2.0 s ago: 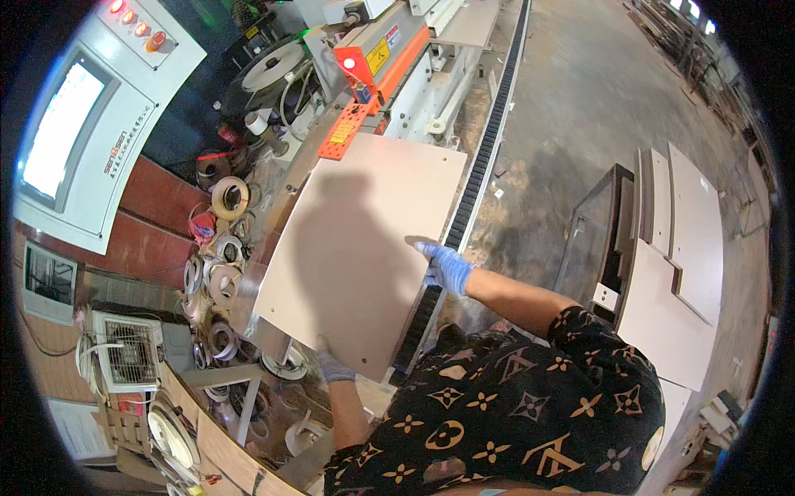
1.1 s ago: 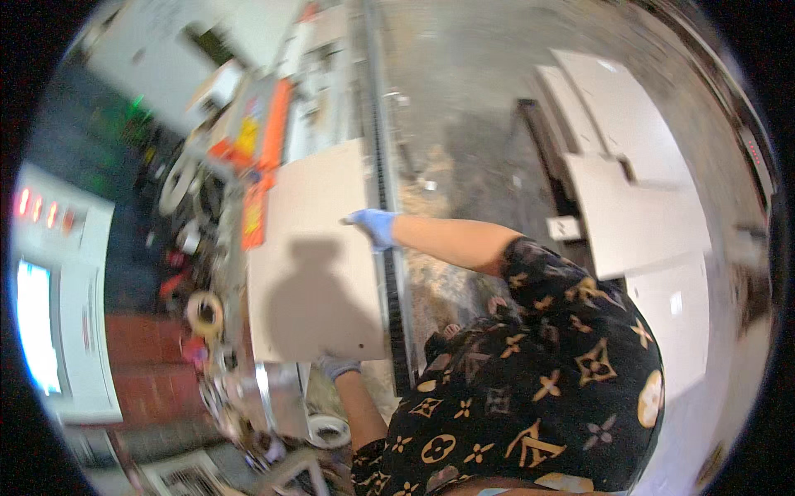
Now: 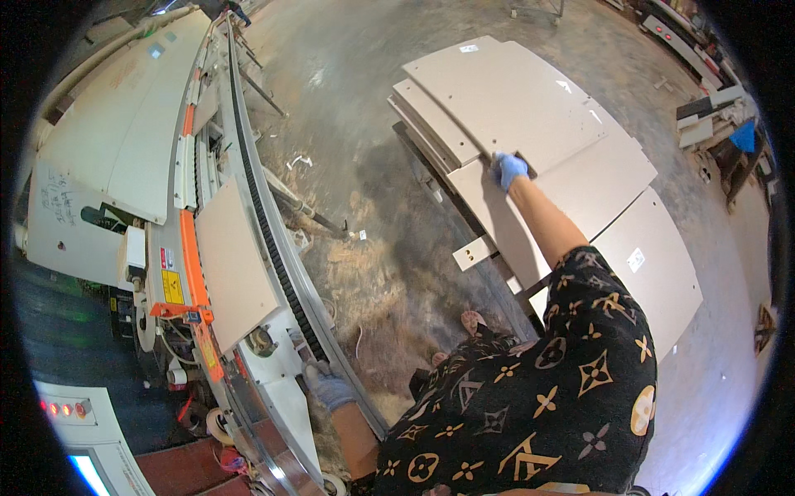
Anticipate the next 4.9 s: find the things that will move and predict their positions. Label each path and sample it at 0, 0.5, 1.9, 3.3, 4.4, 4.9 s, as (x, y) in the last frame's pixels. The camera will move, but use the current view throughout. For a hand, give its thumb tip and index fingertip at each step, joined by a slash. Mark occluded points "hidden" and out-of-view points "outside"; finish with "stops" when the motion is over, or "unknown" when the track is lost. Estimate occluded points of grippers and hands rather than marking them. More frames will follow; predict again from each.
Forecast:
large beige notched panel: (503, 102) (535, 241) (285, 349) (214, 178) stops
long wide beige panel: (578, 192) (578, 192) (578, 192) (547, 191) (477, 262) (324, 377)
left hand: (305, 369)/(309, 361) (430, 258)/(434, 252) (288, 406)/(292, 399) (337, 347)/(341, 338) (372, 340)/(379, 329) (334, 458)/(337, 450)
right hand: (494, 154)/(496, 159) (556, 325)/(546, 326) (342, 359)/(348, 360) (538, 265)/(541, 264) (520, 268)/(512, 263) (394, 359)/(387, 349)

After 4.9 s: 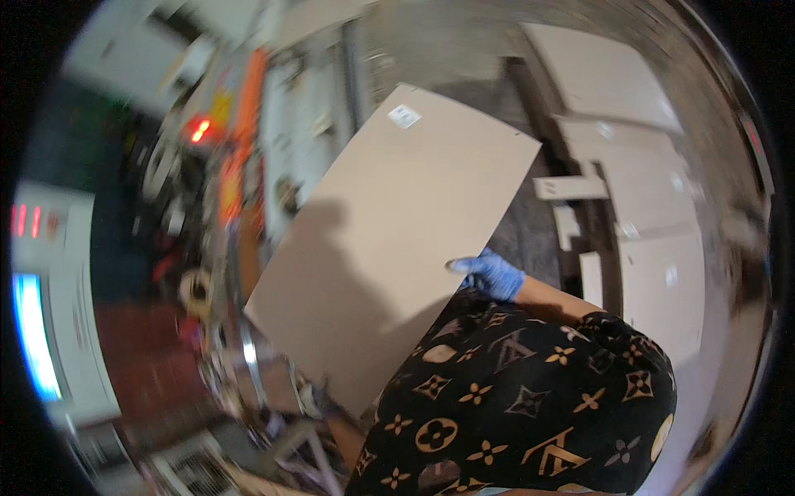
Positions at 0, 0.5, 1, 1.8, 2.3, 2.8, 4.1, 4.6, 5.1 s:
long wide beige panel: (388, 242) (279, 311) (268, 280) (301, 185) (506, 225) (506, 225) (506, 225) (506, 225) hidden
beige square panel with four holes: (662, 291) (662, 291) (662, 291) (662, 291) (657, 316) (636, 331) (260, 265) (267, 229) (307, 156)
left hand: (311, 359)/(316, 350) (337, 395)/(337, 384) (318, 370)/(325, 353) (293, 277)/(288, 270) (565, 245)/(568, 222) (536, 288)/(536, 283) (292, 307)/(299, 288) (291, 277)/(301, 256) (284, 211)/(285, 208)
right hand: (452, 263)/(442, 251) (345, 260)/(342, 266) (333, 231)/(332, 238) (560, 233)/(574, 222) (612, 375)/(622, 388) (606, 387)/(603, 385) (343, 261)/(374, 218) (332, 227)/(368, 193) (539, 267)/(559, 247)

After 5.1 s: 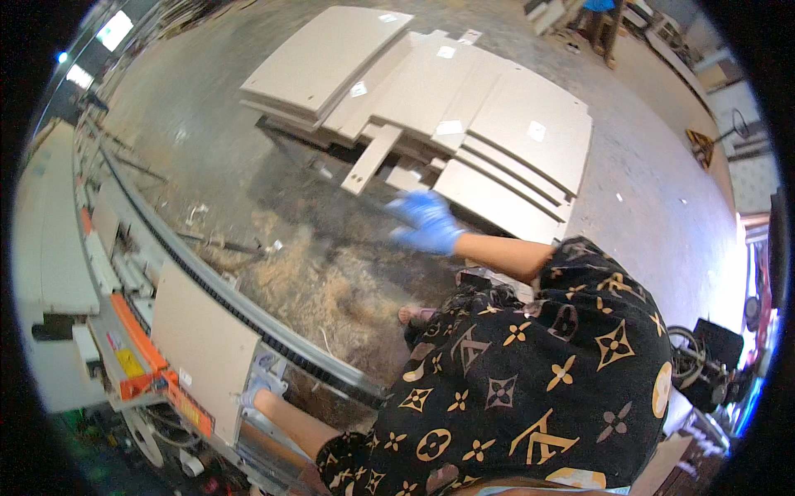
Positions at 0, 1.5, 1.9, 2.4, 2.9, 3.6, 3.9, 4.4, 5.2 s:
beige square panel with four holes: (201, 341) (102, 281) (102, 281) (102, 281) hidden hidden hidden hidden hidden
small beige square panel: (534, 124) (322, 261) (209, 424) (187, 426) (160, 391) (147, 247) stops
beige square panel with label: hidden (517, 125) (517, 125) (517, 125) (517, 125) (510, 130) (516, 139) (510, 190) (207, 361)
left hand: (231, 391)/(231, 388) (379, 278)/(371, 269) (275, 395)/(272, 389) (254, 416)/(250, 400) (227, 396)/(224, 379) (223, 310)/(222, 311) (283, 275)/(271, 271) (397, 244)/(394, 235) (300, 361)/(299, 350)
right hand: (397, 233)/(393, 205) (421, 250)/(393, 237) (314, 296)/(306, 298) (320, 266)/(317, 269) (328, 253)/(324, 260) (526, 207)/(537, 188) (555, 195)/(561, 195) (533, 235)/(519, 228) (277, 312)/(272, 309)

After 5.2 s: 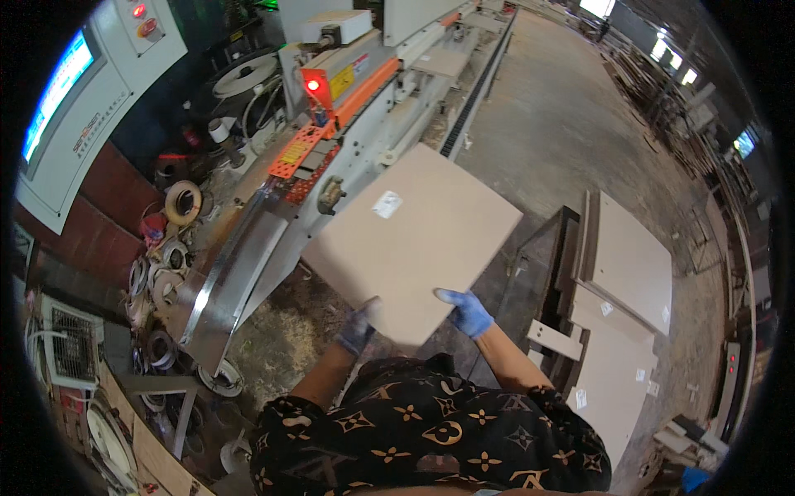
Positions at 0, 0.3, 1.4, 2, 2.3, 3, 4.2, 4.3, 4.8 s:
beige square panel with label: (412, 242) (329, 224) (376, 165) (551, 198) (551, 198) (551, 198) hidden hidden hidden
narrow beige rectangular panel: (617, 362) (617, 362) (617, 362) (616, 364) (619, 361) (510, 281) (305, 210) (314, 203) hidden
long thin beige strip: (555, 340) (555, 340) (555, 340) (555, 340) (555, 340) (555, 340) (555, 340) (555, 340) (626, 320)
left hand: (377, 301)/(386, 298) (306, 292)/(308, 286) (323, 213)/(324, 214) (543, 353)/(542, 343) (571, 355)/(564, 357) (428, 327)/(412, 285) (286, 262)/(263, 259) (296, 251)/(272, 243) (533, 317)/(552, 288)
right hand: (441, 292)/(433, 278) (358, 268)/(353, 267) (438, 225)/(446, 214) (575, 381)/(585, 385) (551, 377)/(558, 370) (475, 303)/(476, 294) (473, 275)/(468, 266) (518, 289)/(515, 282) (563, 361)/(559, 355)

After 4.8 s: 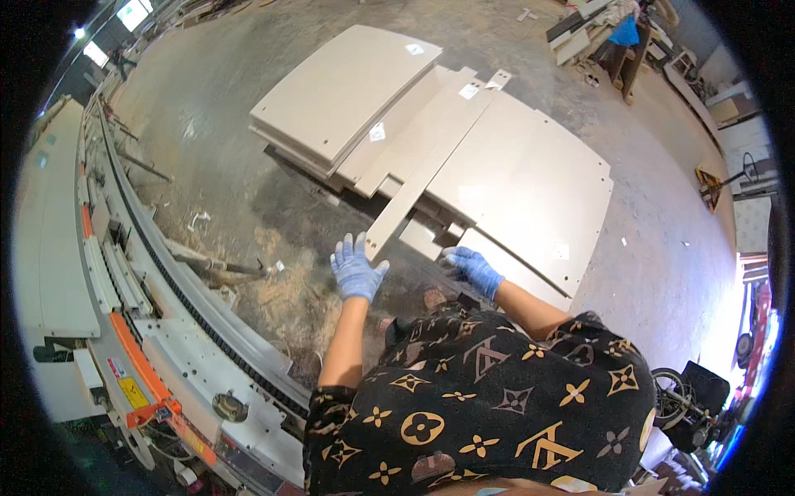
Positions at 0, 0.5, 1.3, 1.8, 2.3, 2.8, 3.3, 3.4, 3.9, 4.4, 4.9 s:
long thin beige strip: (435, 161) (393, 198) outside outside outside (231, 488) (227, 482) (227, 482) hidden hidden hidden
narrow beige rectangular panel: (478, 155) (478, 155) (478, 155) (478, 155) (478, 155) (478, 155) (478, 155) (534, 199) (514, 188) (499, 252) (358, 330)
left hand: (384, 266)/(360, 233) (346, 316)/(328, 295) outside outside outside outside (309, 473)/(294, 474) (318, 458)/(300, 455) (351, 417)/(337, 409) (390, 392)/(371, 383) (386, 412)/(347, 408)
right hand: (448, 257)/(443, 253) (428, 237)/(428, 228) (273, 481)/(274, 474) outside/(258, 483) outside/(259, 480) (244, 480)/(236, 461) (498, 282)/(514, 266) (513, 262)/(527, 253) (486, 245)/(475, 251) (480, 296)/(468, 295) (378, 381)/(373, 369)

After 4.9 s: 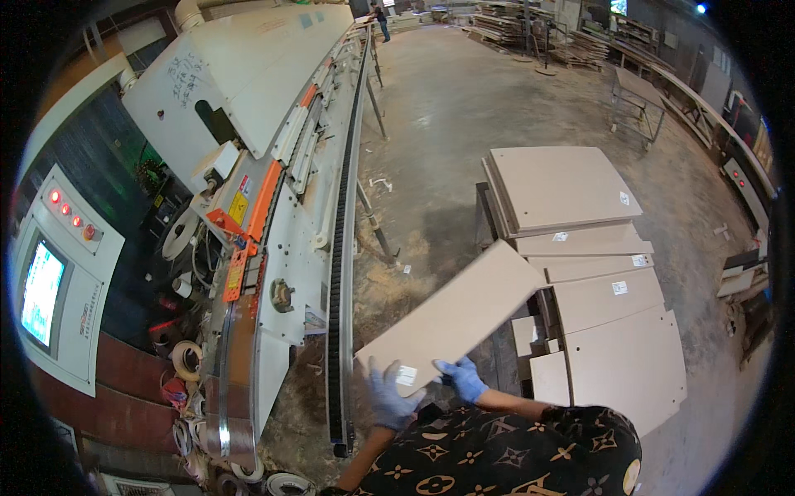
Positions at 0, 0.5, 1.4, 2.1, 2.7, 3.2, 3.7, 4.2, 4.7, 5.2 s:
narrow beige rectangular panel: (450, 316) (263, 358) (240, 329) (248, 294) hidden hidden hidden hidden hidden hidden
large beige panel with corner holes: (562, 186) (562, 186) (562, 186) (562, 186) (562, 186) (562, 186) (561, 186) (559, 196) (560, 200) (499, 281)
left hand: (422, 391)/(397, 366) (297, 417)/(267, 411) (267, 376)/(244, 375) (267, 309)/(251, 310) (222, 189)/(265, 166) (324, 286)/(347, 274) (362, 351)/(376, 345) (383, 349)/(395, 342) (407, 349)/(413, 341) (446, 328)/(452, 329)
right hand: (437, 361)/(437, 353) (284, 386)/(286, 383) (379, 341)/(375, 339) (379, 227)/(370, 197) (295, 66)/(270, 92) (553, 223)/(550, 228) (537, 222)/(535, 228) (544, 242)/(543, 252) (538, 240)/(533, 245) (529, 326)/(519, 323)

